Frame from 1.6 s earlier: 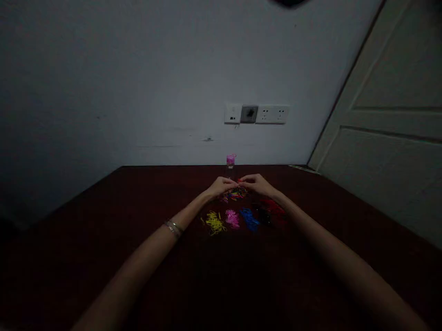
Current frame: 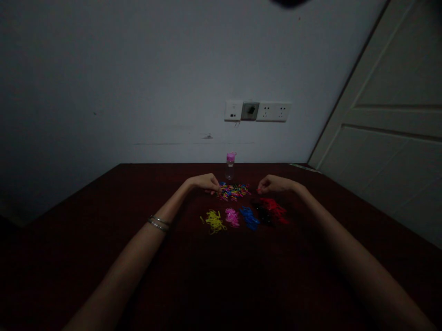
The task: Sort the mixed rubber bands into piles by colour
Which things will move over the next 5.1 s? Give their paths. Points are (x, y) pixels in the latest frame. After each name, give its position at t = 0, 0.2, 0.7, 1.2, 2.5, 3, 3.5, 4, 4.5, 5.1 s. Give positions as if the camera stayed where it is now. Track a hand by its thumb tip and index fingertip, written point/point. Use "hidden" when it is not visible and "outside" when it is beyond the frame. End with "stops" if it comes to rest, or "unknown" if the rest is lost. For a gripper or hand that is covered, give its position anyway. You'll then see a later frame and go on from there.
red rubber band: (258, 193) (267, 198) hidden hidden hidden hidden hidden hidden hidden hidden
right hand: (262, 194)/(260, 196) (272, 198)/(268, 199) (260, 190)/(255, 189) (248, 192)/(245, 190) (250, 193)/(246, 191) (252, 193)/(247, 192) (249, 191)/(242, 190) (241, 202)/(234, 200) stops

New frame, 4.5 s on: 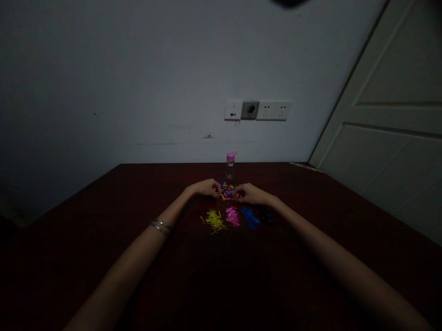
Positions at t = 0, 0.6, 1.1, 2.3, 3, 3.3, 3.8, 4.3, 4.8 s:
pink rubber band: hidden (233, 195) (231, 200) (230, 205) hidden hidden hidden hidden hidden
black rubber band: hidden hidden hidden hidden hidden (226, 197) (239, 196) (257, 199) hidden
left hand: (218, 199)/(219, 196) (217, 198)/(219, 197) (221, 203)/(218, 199) (220, 199)/(218, 199) (230, 202)/(229, 203) (225, 199)/(226, 199) (235, 197)/(237, 198) (255, 199)/(256, 197) (215, 177)/(216, 180)
right hand: (240, 201)/(234, 199) (240, 199)/(233, 199) (240, 204)/(230, 202) (241, 207)/(231, 205) (237, 203)/(231, 198) (238, 202)/(231, 197) (253, 184)/(247, 182) (259, 186)/(254, 184) (253, 188)/(248, 185)

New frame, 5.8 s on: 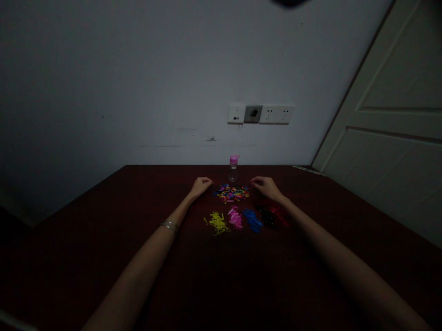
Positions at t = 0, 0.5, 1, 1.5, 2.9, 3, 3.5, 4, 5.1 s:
pink rubber band: (250, 183) (232, 199) hidden hidden hidden hidden hidden hidden hidden
black rubber band: hidden hidden hidden hidden hidden hidden (239, 191) (244, 193) (264, 209)
red rubber band: hidden hidden hidden hidden (245, 192) (246, 192) (247, 191) (245, 192) (259, 182)
left hand: (212, 183)/(213, 185) (212, 183)/(214, 185) (218, 188)/(219, 189) (228, 202)/(228, 202) (226, 189)/(226, 191) (227, 189)/(226, 191) (239, 192)/(238, 192) (242, 196)/(243, 195) (263, 212)/(263, 207)
right hand: (253, 184)/(250, 183) (239, 203)/(233, 198) (246, 199)/(240, 197) (250, 198)/(244, 196) (247, 197)/(245, 196) (249, 196)/(246, 195) (250, 191)/(248, 190) (247, 193)/(244, 191) (263, 184)/(263, 180)

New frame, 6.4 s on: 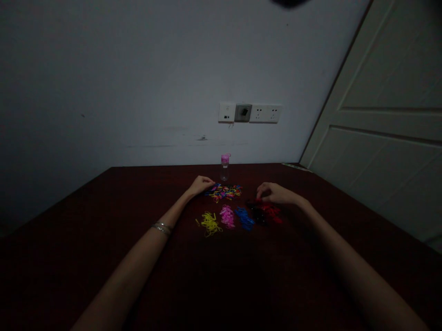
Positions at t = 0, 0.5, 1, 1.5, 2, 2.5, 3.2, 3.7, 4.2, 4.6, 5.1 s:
pink rubber band: hidden hidden hidden hidden hidden hidden hidden hidden (235, 191) (234, 192) (233, 203)
left hand: (215, 184)/(214, 186) (214, 185)/(213, 188) (214, 186)/(213, 188) (215, 186)/(214, 188) (235, 200)/(237, 197) (237, 196)/(238, 197) (241, 181)/(240, 185) (203, 176)/(204, 181) (204, 177)/(205, 183) (204, 179)/(205, 184) (206, 181)/(207, 185)
right hand: (264, 200)/(259, 201) (261, 200)/(258, 203) (260, 199)/(257, 201) (259, 197)/(256, 200) (260, 192)/(257, 194) (264, 189)/(260, 191) (267, 187)/(263, 188) (253, 193)/(247, 193) (237, 199)/(234, 197) (241, 197)/(235, 195) (245, 205)/(235, 205)

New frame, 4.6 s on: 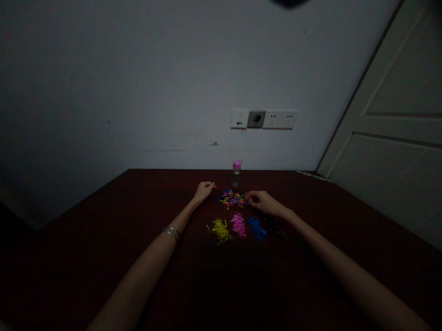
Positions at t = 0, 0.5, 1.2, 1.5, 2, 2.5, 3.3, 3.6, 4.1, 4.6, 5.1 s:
pink rubber band: (246, 199) (245, 211) hidden hidden hidden hidden hidden hidden hidden hidden hidden
pink rubber band: hidden hidden (228, 204) (228, 203) (235, 215) hidden hidden hidden hidden hidden hidden
yellow rubber band: hidden hidden hidden hidden hidden (229, 207) (229, 207) (230, 207) (219, 209) hidden hidden
yellow rubber band: hidden hidden hidden hidden hidden hidden (247, 207) (249, 204) (239, 208) (231, 207) hidden
left hand: (215, 183)/(216, 189) (218, 186)/(218, 190) (226, 209)/(226, 207) (223, 207)/(225, 207) (232, 217)/(234, 218) (226, 206)/(228, 207) (226, 209)/(228, 210) (225, 209)/(228, 210) (219, 209)/(218, 210) (216, 200)/(217, 199) (215, 200)/(216, 200)
right hand: (253, 204)/(247, 202) (257, 214)/(247, 213) (257, 205)/(252, 206) (258, 206)/(252, 207) (256, 206)/(250, 207) (246, 208)/(240, 203) (253, 207)/(245, 201) (255, 206)/(248, 199) (244, 209)/(237, 203) (236, 214)/(229, 208) (258, 197)/(253, 193)

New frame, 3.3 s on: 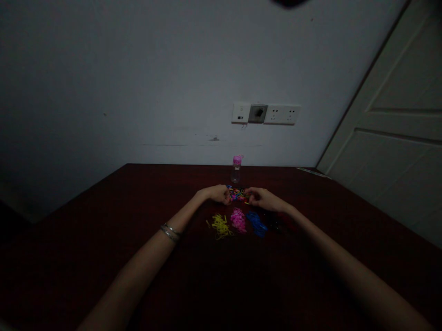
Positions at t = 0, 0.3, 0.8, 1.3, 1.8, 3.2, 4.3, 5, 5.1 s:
yellow rubber band: (229, 202) (229, 203) (219, 205) hidden hidden hidden hidden hidden hidden
yellow rubber band: (247, 202) (249, 200) (238, 204) (230, 202) hidden hidden hidden hidden hidden
blue rubber band: hidden hidden hidden hidden (217, 193) (247, 204) hidden hidden hidden
left hand: (226, 205)/(227, 205) (224, 204)/(227, 205) (219, 204)/(217, 206) (215, 195)/(216, 195) (214, 195)/(215, 196) (243, 203)/(246, 205) (222, 197)/(221, 195) (221, 197)/(222, 199) (220, 197)/(222, 198)
right hand: (252, 202)/(244, 197) (254, 201)/(247, 195) (243, 205)/(236, 198) (235, 210)/(228, 204) (257, 193)/(253, 189) (256, 198)/(252, 196) (275, 193)/(271, 190) (273, 198)/(270, 196) (273, 197)/(269, 196)

